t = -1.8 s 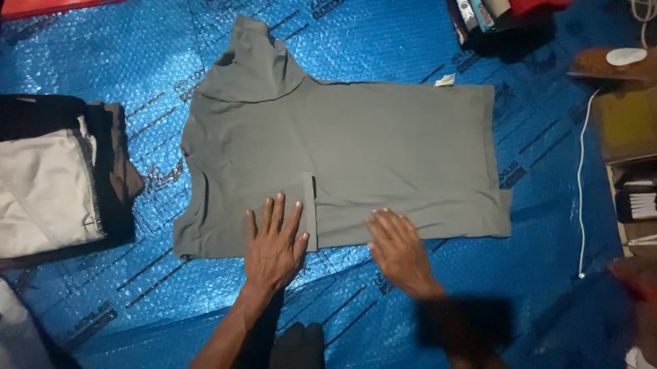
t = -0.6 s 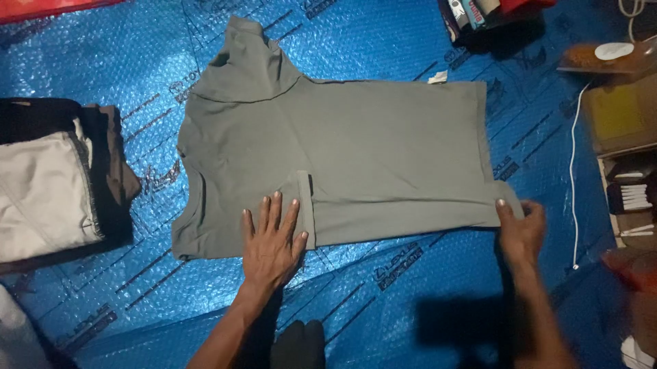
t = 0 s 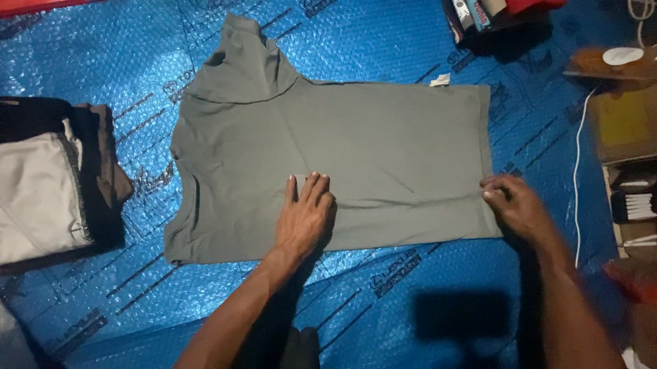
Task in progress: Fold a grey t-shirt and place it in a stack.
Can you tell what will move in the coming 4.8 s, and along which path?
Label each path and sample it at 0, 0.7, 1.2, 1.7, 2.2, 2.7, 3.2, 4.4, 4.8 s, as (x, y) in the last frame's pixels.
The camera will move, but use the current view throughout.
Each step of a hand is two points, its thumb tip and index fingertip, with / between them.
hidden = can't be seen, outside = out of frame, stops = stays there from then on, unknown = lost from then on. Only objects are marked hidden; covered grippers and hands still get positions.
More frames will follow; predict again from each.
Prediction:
left hand: (330, 211)/(328, 194) (315, 239)/(313, 219) (321, 254)/(315, 224) (320, 253)/(315, 224) (319, 254)/(312, 222) (327, 245)/(322, 208) (334, 252)/(320, 207) (329, 230)/(320, 200) (329, 206)/(328, 197)
right hand: (485, 196)/(485, 190) (451, 212)/(462, 212) (453, 239)/(457, 231) (463, 242)/(468, 232) (480, 247)/(478, 234) (351, 250)/(346, 222) (455, 218)/(470, 191) (481, 195)/(482, 197) (477, 190)/(486, 199)

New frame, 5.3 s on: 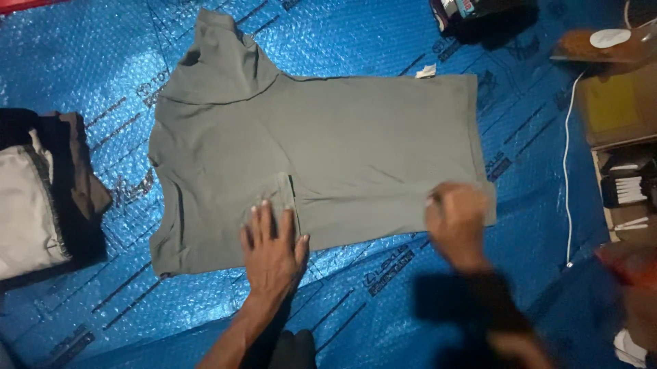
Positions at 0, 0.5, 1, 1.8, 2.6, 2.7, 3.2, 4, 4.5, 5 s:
grey t-shirt: (316, 161) (317, 163) (317, 163) (317, 165) (314, 164) (313, 167) (307, 179) (304, 182) (306, 171) (323, 201)
left hand: (306, 240)/(291, 209) (302, 243)/(280, 209) (310, 249)/(280, 207) (329, 248)/(322, 208) (286, 210)/(273, 179) (245, 170)/(226, 142) (197, 57)/(157, 56) (179, 49)/(168, 49) (155, 32)/(161, 30) (168, 255)/(161, 234)
right hand: (436, 203)/(444, 195) (463, 228)/(465, 219) (467, 231)/(463, 215) (446, 214)/(449, 186) (446, 193)/(456, 166) (448, 182)/(460, 155) (445, 110)/(450, 81) (447, 106)/(455, 84) (473, 119)/(483, 113) (460, 183)/(464, 169)

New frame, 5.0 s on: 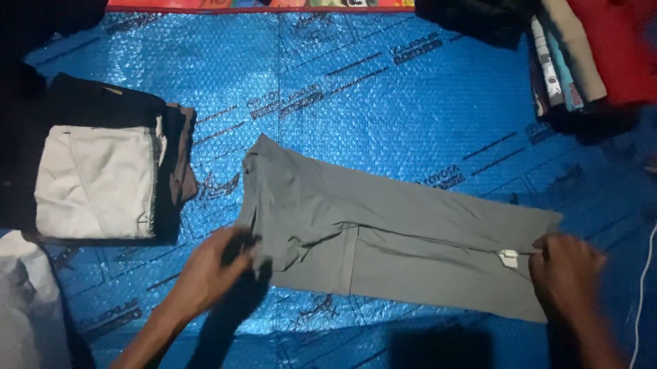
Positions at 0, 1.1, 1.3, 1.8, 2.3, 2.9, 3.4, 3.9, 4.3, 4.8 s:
left hand: (252, 254)/(248, 232) (256, 155)/(241, 165) (257, 144)/(240, 155) (246, 146)/(234, 154) (267, 227)/(248, 232) (268, 249)/(260, 254) (261, 249)/(245, 244) (259, 151)/(243, 151) (249, 164)/(231, 156) (241, 250)/(252, 225)
right hand: (535, 260)/(541, 247) (537, 257)/(545, 234) (563, 239)/(577, 229) (556, 212)/(569, 219) (484, 242)/(491, 234) (322, 252)/(314, 237) (345, 282)/(339, 268) (423, 214)/(436, 188) (446, 211)/(465, 187) (289, 305)/(288, 273)

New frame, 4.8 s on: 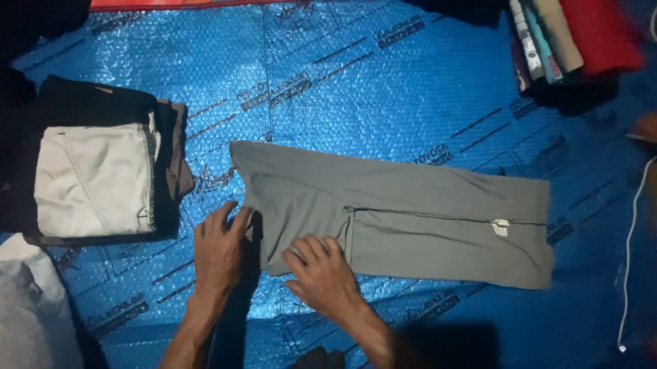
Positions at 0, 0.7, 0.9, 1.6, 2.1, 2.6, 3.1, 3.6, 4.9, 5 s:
left hand: (241, 236)/(250, 211) (313, 181)/(305, 157) (314, 191)/(297, 152) (313, 193)/(290, 152) stops
right hand: (290, 286)/(287, 254) (396, 196)/(402, 174) (443, 198)/(449, 173) (538, 190)/(550, 186) (518, 180)/(528, 172) (465, 195)/(473, 170) (552, 185)/(562, 202) (562, 186)/(557, 191) (417, 213)/(417, 186) (416, 212)/(417, 182)

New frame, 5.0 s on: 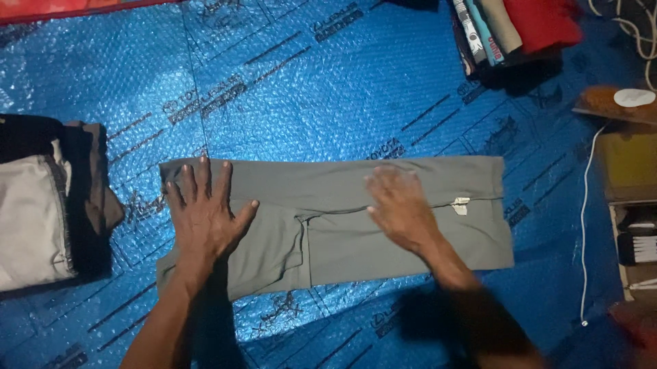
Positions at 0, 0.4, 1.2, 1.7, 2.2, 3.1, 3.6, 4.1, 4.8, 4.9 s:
grey t-shirt: (336, 222) (334, 223) (340, 222) (344, 223) (339, 224) (348, 217) (352, 217) (340, 222) stops
left hand: (255, 202)/(224, 162) (254, 204)/(224, 162) (184, 266)/(163, 244) (196, 283)/(192, 264) (171, 216)/(179, 176) (183, 168)/(178, 162) (168, 167)/(168, 160) (234, 200)/(229, 174) (235, 271)/(229, 243) (235, 285)/(227, 253)
right hand: (369, 212)/(368, 180) (463, 176)/(472, 149) (299, 283)/(291, 264) (230, 298)/(228, 285) (278, 218)/(273, 217) (300, 171)/(313, 158) (315, 163)/(326, 155) (294, 221)/(302, 203) (260, 271)/(256, 239) (250, 278)/(241, 247)

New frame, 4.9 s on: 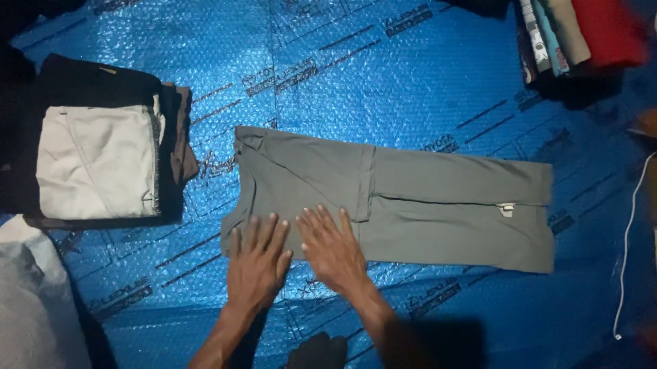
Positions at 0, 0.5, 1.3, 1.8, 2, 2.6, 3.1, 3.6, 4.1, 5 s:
left hand: (288, 253)/(284, 222) (272, 246)/(258, 218) (361, 224)/(356, 186) stops
right hand: (304, 248)/(299, 218) (308, 240)/(308, 210) (428, 224)/(431, 207) (539, 227)/(542, 215) (544, 229)/(553, 219) (553, 229)/(557, 225) (551, 217)/(556, 234) (548, 241)/(558, 228) (556, 240)/(565, 233) (545, 218)/(557, 217)

